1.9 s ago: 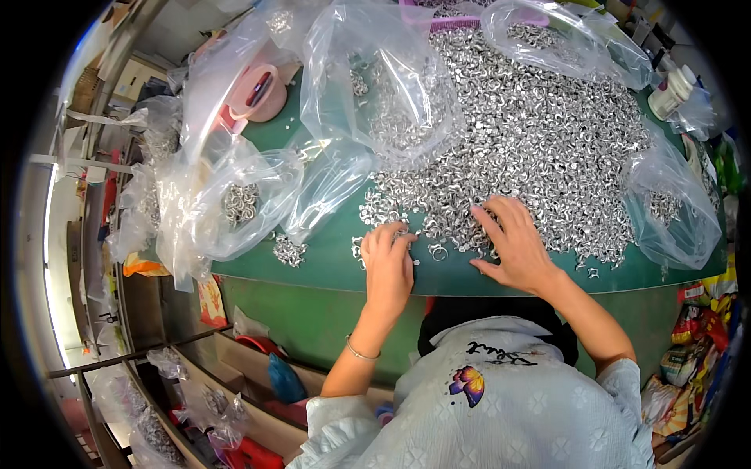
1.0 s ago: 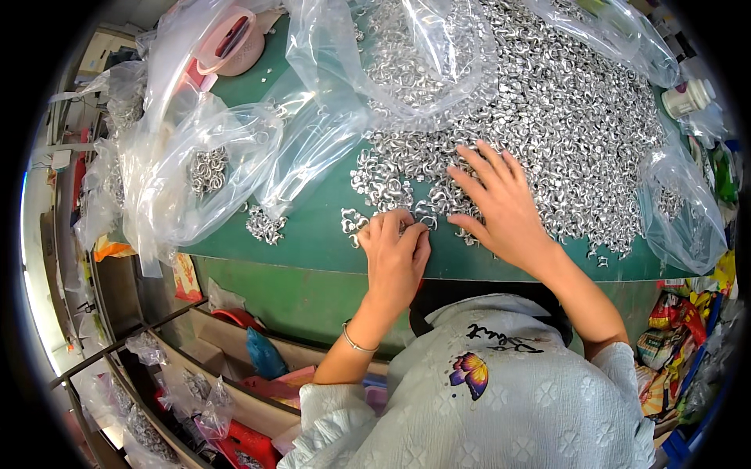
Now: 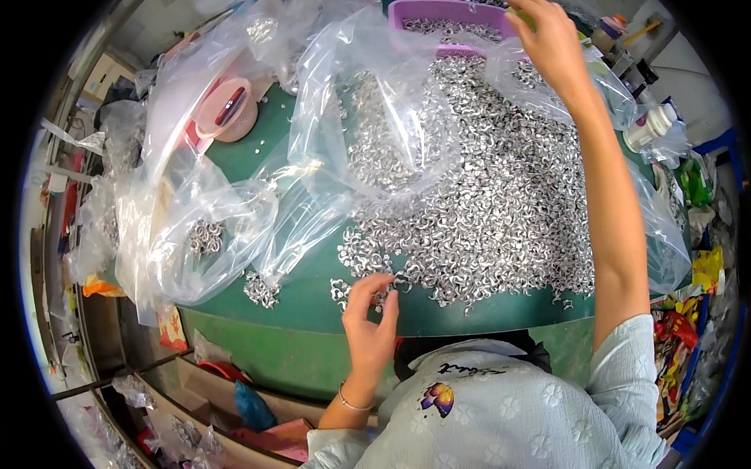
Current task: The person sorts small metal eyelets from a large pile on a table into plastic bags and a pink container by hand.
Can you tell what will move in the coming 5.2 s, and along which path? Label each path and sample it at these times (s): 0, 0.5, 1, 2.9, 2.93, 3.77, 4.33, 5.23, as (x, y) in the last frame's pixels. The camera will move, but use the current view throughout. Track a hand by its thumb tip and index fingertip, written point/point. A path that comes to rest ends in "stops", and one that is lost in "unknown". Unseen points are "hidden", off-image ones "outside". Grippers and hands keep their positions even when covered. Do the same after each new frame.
silver metal ring: (402, 283) hidden hidden (422, 297) (421, 296) (403, 302) hidden hidden
left hand: (391, 294)/(391, 279) (386, 297)/(388, 279) (376, 268)/(379, 253) (424, 294)/(432, 285) (425, 295)/(432, 284) (412, 300)/(420, 282) (445, 293)/(447, 264) (445, 278)/(443, 255)
right hand: (514, 19)/(515, 2) (429, 297)/(415, 266) (443, 238)/(440, 206) (519, 217)/(508, 217) (519, 217)/(512, 214) (514, 250)/(497, 243) (496, 268)/(502, 259) (473, 246)/(481, 249)

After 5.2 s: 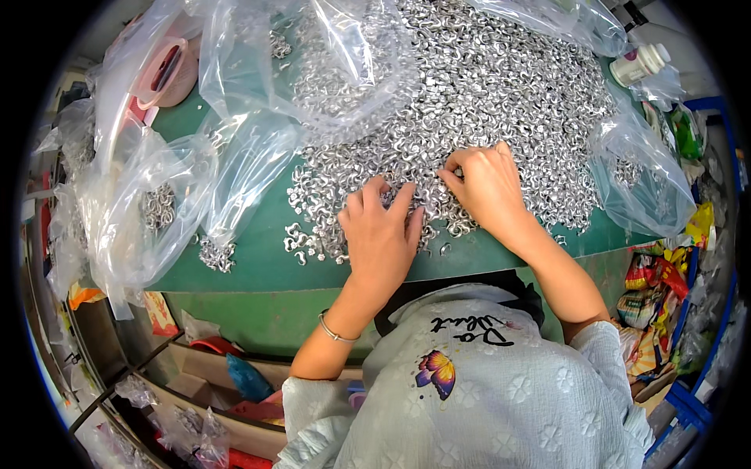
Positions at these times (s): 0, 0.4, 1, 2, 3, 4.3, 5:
left hand: (415, 213)/(410, 186) (387, 225)/(386, 201) (424, 228)/(426, 200) (387, 224)/(395, 201) (366, 229)/(357, 213) (352, 246)/(342, 228) (320, 264)/(304, 244)
right hand: (446, 175)/(455, 177) (468, 181)/(471, 177) (485, 187)/(485, 179) (496, 218)/(487, 204) (412, 223)/(393, 191) (431, 212)/(418, 191) (444, 204)/(430, 194)

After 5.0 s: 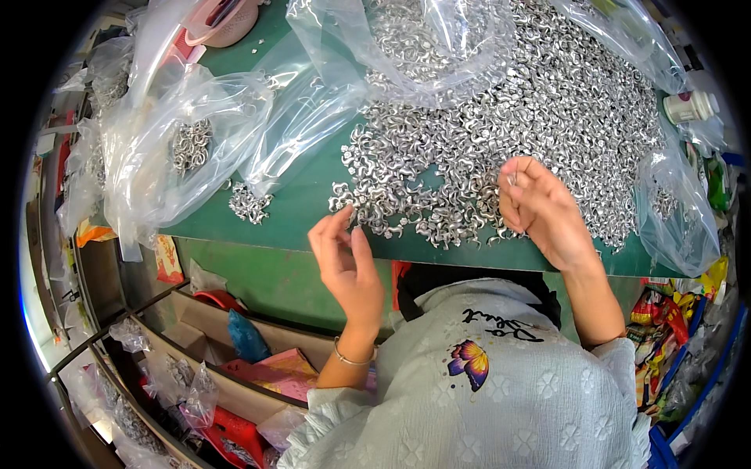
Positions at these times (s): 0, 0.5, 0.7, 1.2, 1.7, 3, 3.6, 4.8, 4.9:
silver metal ring: hidden (422, 228) (431, 228) (442, 221) (449, 221) hidden hidden hidden hidden
thin silver metal ring: (513, 179) (500, 198) (497, 206) (569, 190) hidden hidden hidden hidden hidden
left hand: (364, 231)/(352, 206) (415, 240)/(425, 182) (423, 242)/(429, 180) (435, 230)/(436, 185) (441, 223)/(442, 183) (397, 220)/(381, 186) (401, 218)/(392, 194) (391, 199)/(386, 182) (392, 198)/(387, 183)
right hand: (507, 193)/(494, 181) (509, 208)/(483, 185) (503, 215)/(479, 189) (575, 183)/(555, 163) (654, 68)/(652, 63) (426, 234)/(410, 190) (455, 180)/(451, 168) (418, 189)/(418, 177) (415, 187)/(416, 177)

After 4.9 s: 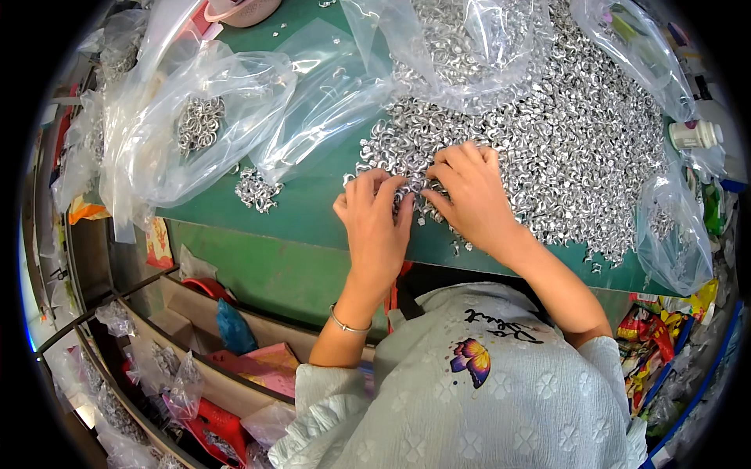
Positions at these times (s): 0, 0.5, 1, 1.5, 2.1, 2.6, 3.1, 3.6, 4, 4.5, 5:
handful of silver metal eyelets: hidden (463, 163) (473, 154) hidden hidden hidden (445, 154) (453, 161) (459, 166) (468, 174) (435, 197)
small bunch of silver metal eyelets: hidden hidden hidden hidden hidden hidden hidden hidden (372, 173) (364, 191) (410, 200)
left hand: (406, 198)/(403, 182) (388, 190)/(384, 175) (400, 180)/(396, 169) (382, 182)/(380, 168) (387, 183)/(385, 169) (386, 188)/(383, 176) (394, 171)/(386, 159) (383, 168)/(377, 154) (378, 176)/(373, 164) (362, 192)/(360, 177) (405, 204)/(404, 188)
right hand: (431, 189)/(434, 179) (475, 153)/(456, 147) (451, 165)/(452, 160) (417, 167)/(421, 159) (427, 173)/(425, 163) (455, 138)/(447, 138) (424, 150)/(427, 146) (446, 147)/(445, 154) (449, 153)/(438, 162) (438, 180)/(442, 178) (413, 202)/(403, 193)

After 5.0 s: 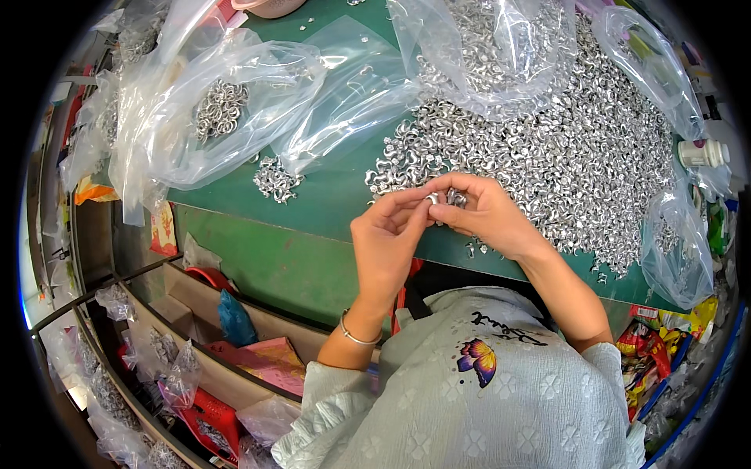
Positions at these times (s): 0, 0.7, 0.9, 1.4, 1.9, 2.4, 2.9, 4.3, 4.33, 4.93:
handful of silver metal eyelets: (455, 198) (451, 180) (459, 176) (478, 168) (482, 176) (481, 176) (466, 164) (484, 189) (485, 191) (456, 173)
small bunch of silver metal eyelets: (431, 199) hidden hidden hidden hidden hidden hidden hidden hidden (355, 190)
left hand: (426, 203)/(425, 187) (413, 208)/(402, 185) (408, 205)/(401, 192) (416, 203)/(406, 183) (415, 199)/(407, 178) (400, 194)/(399, 175) (395, 188)/(396, 168) (400, 193)/(397, 177) (400, 192)/(398, 177) (346, 187)/(354, 200)
right hand: (434, 201)/(423, 192) (431, 180)/(428, 179) (424, 183)/(427, 178) (449, 167)/(453, 171) (477, 149)/(467, 163) (456, 175)/(462, 166) (432, 170)/(431, 162) (461, 153)/(456, 173) (457, 157)/(452, 174) (408, 181)/(406, 169)

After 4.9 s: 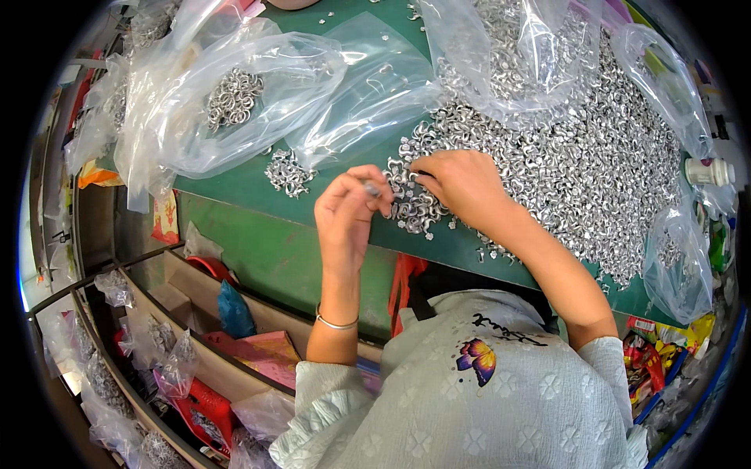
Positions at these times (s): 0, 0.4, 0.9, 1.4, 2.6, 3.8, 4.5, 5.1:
handful of silver metal eyelets: (471, 178) (454, 167) (454, 164) (454, 161) hidden hidden (470, 183) hidden
small bunch of silver metal eyelets: (371, 189) (369, 184) (367, 179) (364, 174) (396, 173) hidden hidden hidden
left hand: (362, 185)/(369, 198) (349, 193)/(347, 198) (385, 182)/(377, 168) (371, 174)/(370, 162) (396, 181)/(388, 172) (390, 200)/(381, 187) (396, 221)/(384, 202) (387, 210)/(382, 204)
right hand: (422, 182)/(420, 170) (432, 174)/(428, 172) (407, 163)/(403, 152) (440, 136)/(428, 143) (418, 173)/(421, 169) (412, 196)/(416, 185) (471, 145)/(461, 162) (438, 198)/(434, 187)

